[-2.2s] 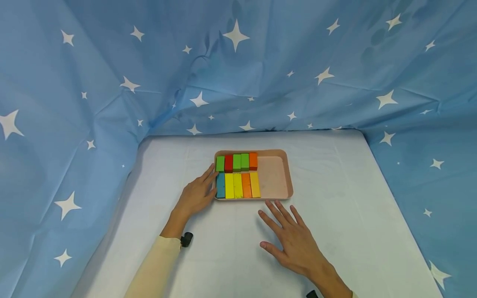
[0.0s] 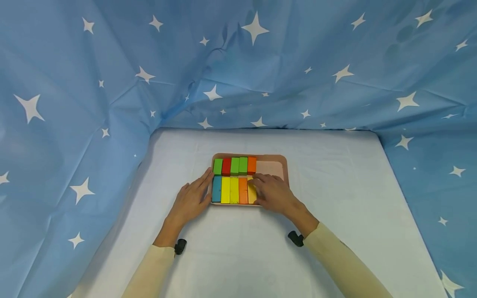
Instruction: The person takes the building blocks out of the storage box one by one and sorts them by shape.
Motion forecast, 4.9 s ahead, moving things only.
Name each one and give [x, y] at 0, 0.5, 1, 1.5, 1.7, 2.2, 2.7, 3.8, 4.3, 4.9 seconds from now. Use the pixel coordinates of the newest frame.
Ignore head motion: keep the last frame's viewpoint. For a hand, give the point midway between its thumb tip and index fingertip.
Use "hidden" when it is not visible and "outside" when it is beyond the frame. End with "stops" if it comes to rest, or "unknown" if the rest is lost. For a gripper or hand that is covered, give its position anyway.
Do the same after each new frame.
golden yellow rectangular block: [252, 190] [258, 188] [259, 189] [264, 191] [266, 191] [274, 198] [278, 223] [278, 235] stops
right hand: [255, 193] [260, 193] [261, 193] [265, 195] [267, 195] [276, 203] [280, 230] [282, 242] [281, 242] [270, 215]

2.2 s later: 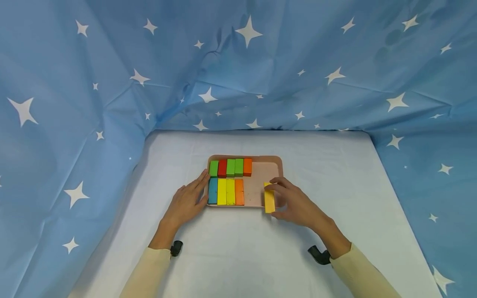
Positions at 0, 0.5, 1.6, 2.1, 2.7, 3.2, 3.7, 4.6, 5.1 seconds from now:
golden yellow rectangular block: [269, 198] [273, 223] [274, 235] stops
right hand: [272, 204] [276, 230] [278, 242] [277, 242] [265, 215] [251, 193] [244, 194] [249, 195] [250, 195]

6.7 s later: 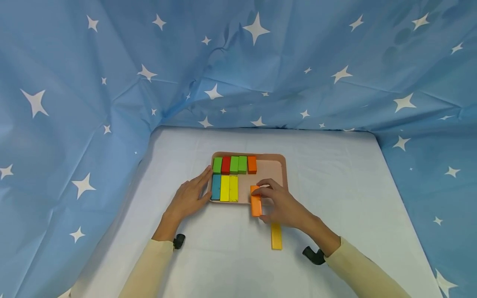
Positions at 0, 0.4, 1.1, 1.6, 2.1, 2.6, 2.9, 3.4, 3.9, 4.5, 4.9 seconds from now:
long orange rectangular block: [256, 200] [256, 218] [257, 232] [256, 233] [257, 232] [263, 230] [265, 230] stops
right hand: [259, 208] [260, 226] [259, 240] [260, 241] [261, 239] [267, 237] [269, 237] [272, 238] [273, 239] [272, 238] [265, 228]

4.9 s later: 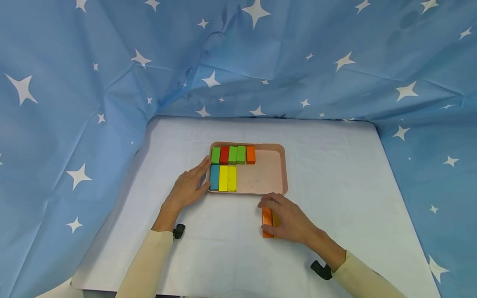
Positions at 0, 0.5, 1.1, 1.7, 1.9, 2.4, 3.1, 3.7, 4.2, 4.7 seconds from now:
lemon yellow rectangular block: [232, 179] [232, 179] [232, 179] [231, 179] [231, 179] [240, 180] stops
right hand: [264, 219] [249, 187] [238, 170] [233, 181] [233, 183] [242, 184] stops

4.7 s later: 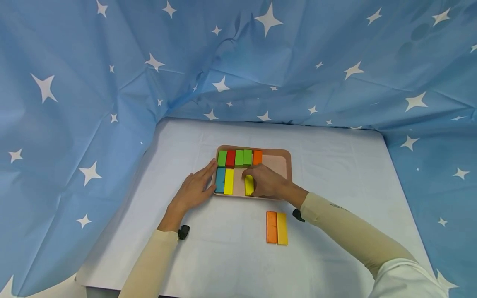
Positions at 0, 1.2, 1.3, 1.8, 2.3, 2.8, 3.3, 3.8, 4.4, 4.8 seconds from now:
lemon yellow rectangular block: [249, 184] [253, 193] [253, 197] [250, 213] [249, 226] [252, 226] stops
right hand: [249, 188] [254, 195] [254, 199] [250, 220] [250, 232] [253, 232] [256, 232] [255, 231] [246, 198] [236, 184]

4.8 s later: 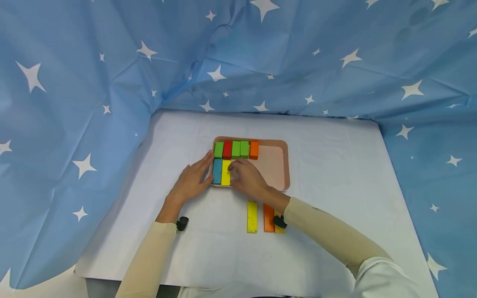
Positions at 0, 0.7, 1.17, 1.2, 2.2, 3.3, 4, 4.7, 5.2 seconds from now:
lemon yellow rectangular block: [226, 173] [226, 173] [230, 173] [231, 173] [232, 173] [236, 175] [229, 202] [230, 213] [231, 215]
right hand: [233, 176] [227, 176] [232, 176] [232, 176] [233, 176] [236, 178] [230, 208] [231, 218] [233, 220]

